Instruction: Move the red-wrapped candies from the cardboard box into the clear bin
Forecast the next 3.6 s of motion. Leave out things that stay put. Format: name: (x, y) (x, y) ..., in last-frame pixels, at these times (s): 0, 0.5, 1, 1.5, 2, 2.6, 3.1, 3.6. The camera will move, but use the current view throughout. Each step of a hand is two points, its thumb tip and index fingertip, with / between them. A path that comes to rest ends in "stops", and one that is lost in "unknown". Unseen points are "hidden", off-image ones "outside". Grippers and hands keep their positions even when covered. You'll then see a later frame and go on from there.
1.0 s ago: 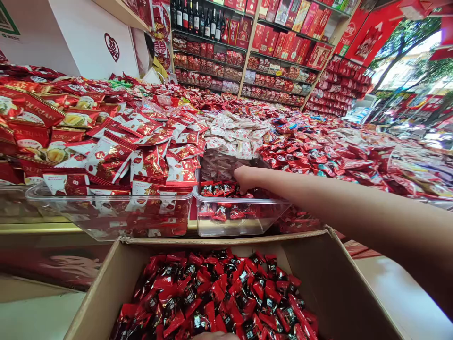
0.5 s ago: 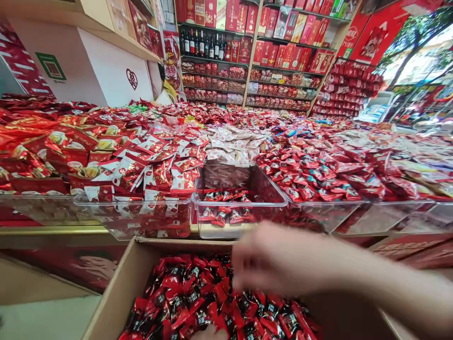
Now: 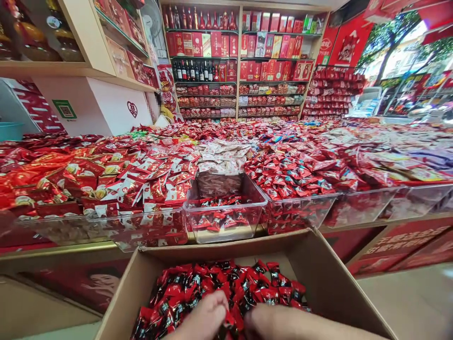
red and black wrapped candy: hidden (238, 273) (229, 273) (229, 191) hidden hidden hidden hidden
left hand: (226, 309)/(227, 314) (241, 299)/(235, 266) (223, 266)/(228, 261) (211, 264)/(218, 262) (223, 282)/(230, 283) (226, 283)/(233, 291) (222, 276)/(231, 290) (209, 262)/(207, 260)
right hand: outside (242, 271)/(244, 262) (244, 290)/(233, 287) (243, 205)/(237, 202) (237, 198)/(236, 197) (228, 212)/(220, 200) (225, 209)/(222, 199) (217, 291)/(226, 284)

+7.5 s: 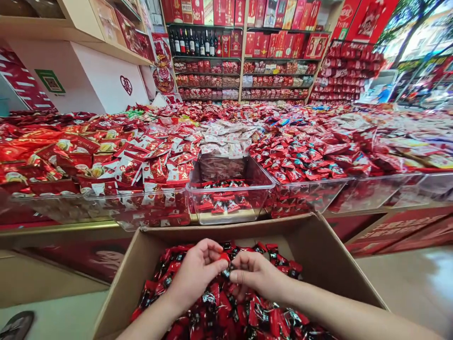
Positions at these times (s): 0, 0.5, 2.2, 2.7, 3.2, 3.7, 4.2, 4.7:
red and black wrapped candy: (226, 264) (225, 260) (218, 189) hidden hidden hidden hidden hidden
red and black wrapped candy: hidden hidden hidden hidden hidden (245, 269) (234, 266) (237, 274)
left hand: (227, 265)/(223, 255) (232, 263)/(231, 262) unknown
right hand: (232, 281)/(234, 277) (235, 267)/(235, 267) (215, 212)/(220, 204) (206, 223)/(207, 223) (255, 319)/(245, 310) (242, 286)/(243, 267) (241, 261)/(241, 265) (240, 274)/(236, 265)

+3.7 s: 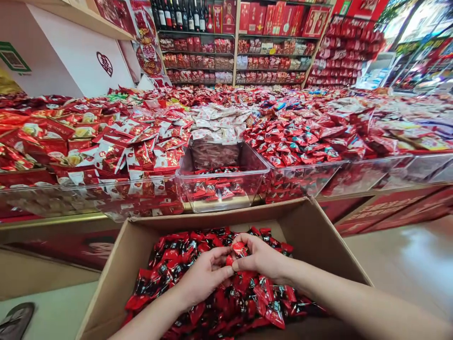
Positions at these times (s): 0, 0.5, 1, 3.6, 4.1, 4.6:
red and black wrapped candy: (238, 251) (227, 249) (229, 256) hidden hidden hidden
red and black wrapped candy: hidden hidden hidden hidden (235, 248) (225, 244)
left hand: (236, 267)/(236, 249) (227, 247)/(224, 253) (231, 267)/(229, 254) (220, 295)/(229, 292) (226, 248)/(227, 250) (219, 238)/(225, 248)
right hand: (235, 267)/(236, 250) (233, 244)/(233, 248) (232, 256)/(229, 248) unknown

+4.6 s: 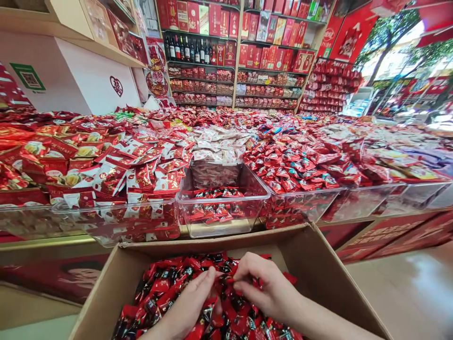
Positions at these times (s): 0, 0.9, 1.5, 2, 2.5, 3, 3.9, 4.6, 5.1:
red and black wrapped candy: (226, 278) (220, 279) (230, 182) hidden hidden hidden hidden hidden hidden
red and black wrapped candy: hidden hidden hidden hidden hidden (201, 301) (214, 276) (233, 179) hidden
left hand: (219, 270)/(226, 282) (218, 271)/(214, 259) (207, 264)/(213, 266) (214, 274)/(219, 281) (217, 276)/(220, 286) (208, 277)/(208, 267) (213, 270)/(210, 273) (220, 300)/(222, 293) (220, 311)/(225, 299)
right hand: (238, 289)/(237, 288) (232, 310)/(233, 290) (241, 185)/(241, 186) (232, 199)/(232, 201) (236, 217)/(235, 211) (219, 226)/(221, 227) (218, 294)/(223, 268) (239, 178)/(227, 176) (237, 200)/(230, 197)

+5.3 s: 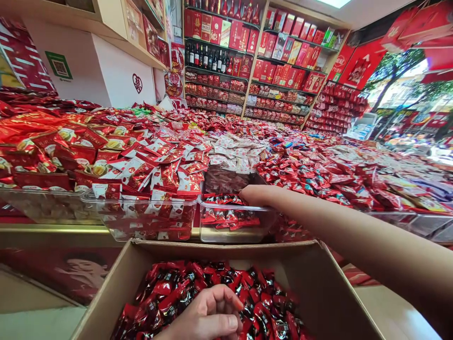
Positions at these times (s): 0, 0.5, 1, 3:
left hand: (240, 323)/(241, 311) (240, 329)/(242, 315) (242, 339)/(245, 321) (230, 303)/(234, 292)
right hand: (250, 208)/(245, 208) (251, 226)/(249, 218) (253, 234)/(243, 219) outside

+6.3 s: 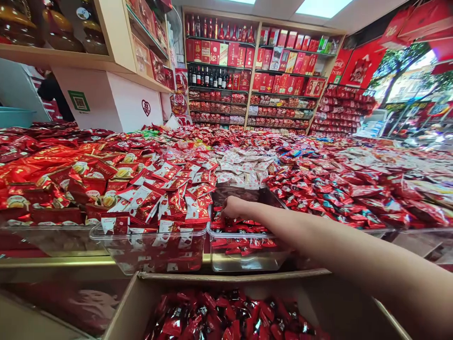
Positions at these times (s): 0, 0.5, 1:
right hand: (223, 220)/(225, 217) outside outside

